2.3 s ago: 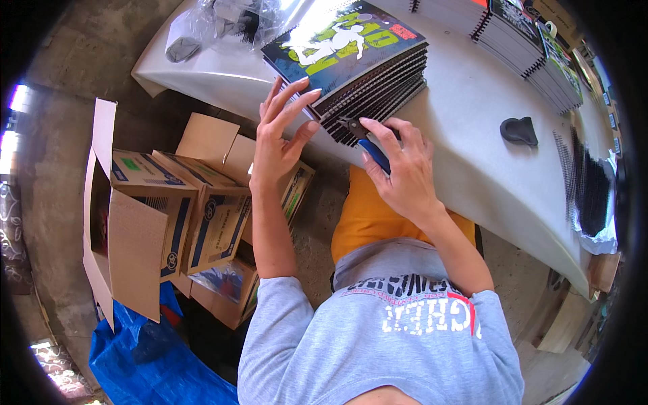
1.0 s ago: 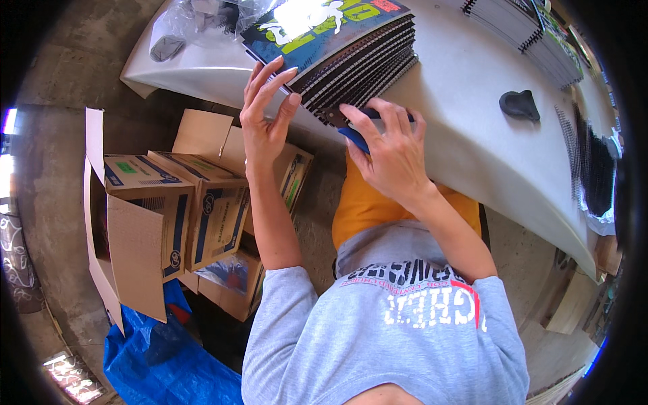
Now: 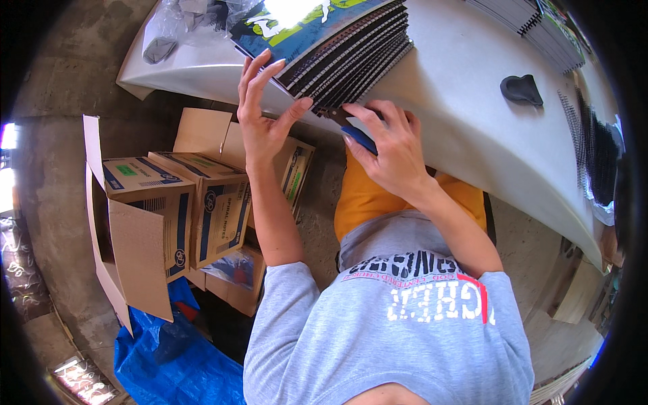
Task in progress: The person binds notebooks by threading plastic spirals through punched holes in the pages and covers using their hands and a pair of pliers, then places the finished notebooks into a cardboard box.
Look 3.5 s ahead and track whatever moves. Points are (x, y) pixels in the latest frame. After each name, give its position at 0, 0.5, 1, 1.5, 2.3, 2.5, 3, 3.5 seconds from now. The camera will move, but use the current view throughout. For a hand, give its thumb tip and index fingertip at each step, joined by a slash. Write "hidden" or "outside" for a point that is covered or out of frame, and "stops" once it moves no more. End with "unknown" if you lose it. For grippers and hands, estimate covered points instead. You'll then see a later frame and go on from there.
stack of badminton notebooks: (322, 38) (322, 43) (321, 40) (322, 49) stops
right hand: (351, 140)/(349, 108) (341, 139)/(337, 109) (337, 140)/(332, 120) (345, 138)/(340, 113) (353, 141)/(351, 111) (348, 142)/(345, 118) (358, 141)/(354, 114) (352, 145)/(348, 129)

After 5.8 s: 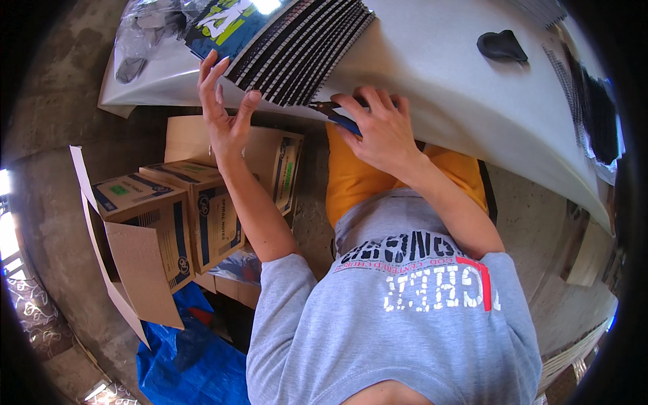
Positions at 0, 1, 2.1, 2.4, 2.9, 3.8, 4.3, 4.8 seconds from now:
stack of badminton notebooks: hidden (281, 33) (328, 44) (334, 66) (360, 15) (370, 7) hidden hidden
blue-handled pliers: (340, 115) (544, 100) stops
right hand: (342, 126)/(339, 103) (526, 99)/(543, 82) (382, 2)/(342, 21) (380, 47)/(374, 32) (470, 50)/outside (441, 64)/outside unknown

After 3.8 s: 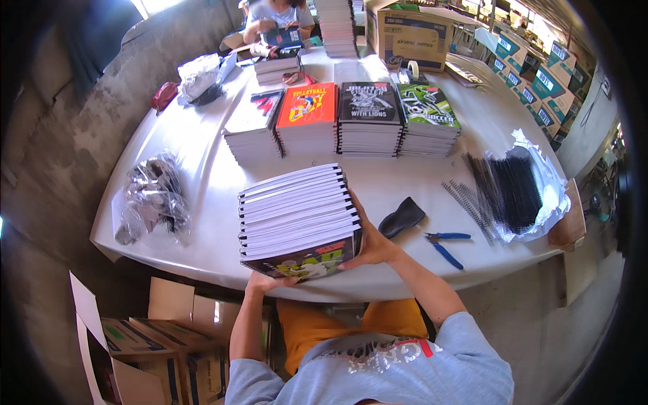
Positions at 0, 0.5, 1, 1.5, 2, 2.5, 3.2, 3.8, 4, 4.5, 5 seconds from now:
stack of badminton notebooks: (300, 223) (389, 91) (392, 92) stops
stack of unbound red baseball notebooks: hidden hidden hidden hidden (112, 386) (112, 386) (128, 380) (121, 383) (122, 389) (128, 388) (104, 383)
left hand: (294, 285)/(290, 261) (361, 91)/(362, 99) (368, 74)/(349, 102) (323, 219)/(306, 183) (168, 399)/(135, 370) (105, 395)/(122, 396) (129, 402)/(135, 388) (122, 400)/(121, 388) outside/(124, 394) (110, 395)/(123, 389) (100, 388)/(110, 393)
right hand: (343, 271)/(348, 191) (428, 102)/(419, 90) (417, 77)/(405, 95) (464, 69)/(457, 69) (188, 227)/(164, 207) (86, 343)/(80, 346) (124, 354)/(133, 360) (114, 352)/(129, 361) (103, 358)/(125, 368) (115, 360)/(131, 371) (90, 366)/(111, 371)

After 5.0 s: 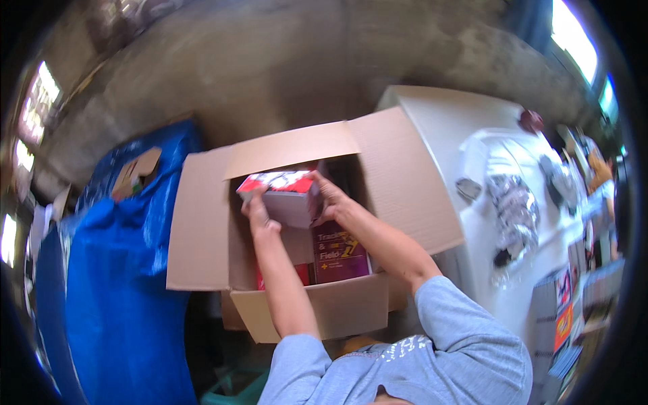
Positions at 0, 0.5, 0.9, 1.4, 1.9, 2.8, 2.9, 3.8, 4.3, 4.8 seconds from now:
stack of unbound red baseball notebooks: (281, 195) (437, 201) (547, 319) (525, 366) (529, 370) stops
red baseball notebook: hidden hidden hidden hidden hidden hidden hidden (540, 357) (518, 402) (501, 395)
left hand: (264, 186)/(254, 187) (360, 280)/(360, 205) (518, 306)/(526, 285) (526, 338)/(523, 343) (535, 343)/(532, 351) (540, 337)/(539, 337) (544, 317)/(544, 310) (538, 344)/(546, 328) (516, 383)/(526, 368) (491, 381)/(500, 368)
right hand: (304, 175)/(297, 191) (461, 251)/(459, 181) (524, 346)/(529, 339) (506, 372)/(500, 384) (477, 390)/(483, 391) (478, 386)/(482, 388) (483, 393)/(485, 393) unknown

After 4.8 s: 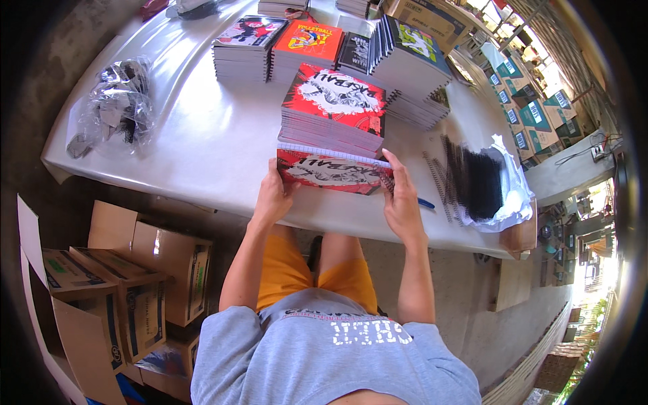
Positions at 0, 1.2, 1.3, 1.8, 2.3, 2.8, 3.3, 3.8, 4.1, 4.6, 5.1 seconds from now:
black rubber pad: (380, 170) (380, 170) (380, 170) (380, 170) (380, 170) (385, 163) (385, 197) (375, 190) (380, 214) (393, 208) (352, 213)
red baseball notebook: (334, 170) (324, 176) (326, 175) (327, 176) (332, 181) (322, 199) (320, 192) (322, 191) (322, 192) (341, 204) (335, 215)
black spiral coil: (387, 182) (416, 185) (414, 186) (405, 199) (409, 213) (417, 235) (412, 228) (400, 221) (395, 219) (391, 212) (366, 229)
left hand: (300, 180)/(284, 162) (362, 194)/(368, 169) (364, 193)/(368, 170) (374, 195)/(364, 179) (375, 198)/(351, 188) (368, 217)/(347, 202) (371, 215)/(340, 209) (363, 220)/(343, 176) (366, 221)/(337, 166) (345, 205)/(318, 177) (342, 217)/(305, 185)
right hand: (392, 189)/(385, 154) (404, 187)/(404, 171) (400, 189)/(400, 174) (393, 206)/(390, 192) (404, 201)/(394, 194) (391, 177)/(385, 158) (386, 198)/(379, 191) (377, 190)/(371, 178) (368, 192)/(360, 183) (370, 178)/(363, 169) (355, 200)/(341, 197)

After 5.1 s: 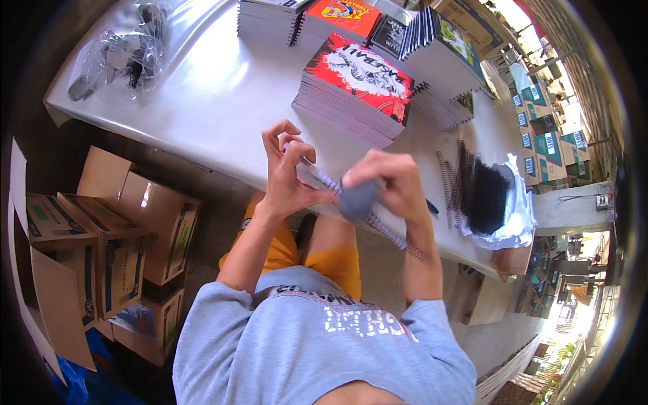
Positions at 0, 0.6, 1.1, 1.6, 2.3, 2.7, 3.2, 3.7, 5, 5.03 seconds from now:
blue-handled pliers: (430, 207) (430, 207) (430, 207) (412, 205) (416, 236) (379, 245) (406, 212) (414, 208) stops
black rubber pad: (357, 198) (372, 167) (371, 86) (387, 85) stops
red baseball notebook: (339, 197) (353, 200) (353, 200) (363, 174) (384, 183) (377, 170) (217, 111) (209, 111) stops
black spiral coil: (373, 220) (371, 207) (365, 198) (384, 162) (411, 182) (402, 173) (186, 100) stops
red baseball notebook: hidden hidden hidden hidden hidden hidden (361, 70) (361, 70) (451, 92) (450, 112)
left hand: (346, 202)/(313, 159) (343, 192)/(299, 138) (345, 180)/(310, 137) (340, 166)/(328, 165) (365, 191)/(387, 176) (351, 193)/(374, 182) (177, 134)/(166, 125) (268, 81)/(239, 61) (333, 108)/(307, 54) (333, 130)/(312, 73)
right hand: (364, 186)/(350, 180) (351, 163)/(340, 149) (382, 98)/(381, 76) (402, 213)/(416, 197) (390, 248)/(408, 217) (390, 259)/(361, 225) (404, 183)/(415, 168) (419, 92)/(413, 98) (488, 136)/(503, 144) (484, 149)/(499, 157)

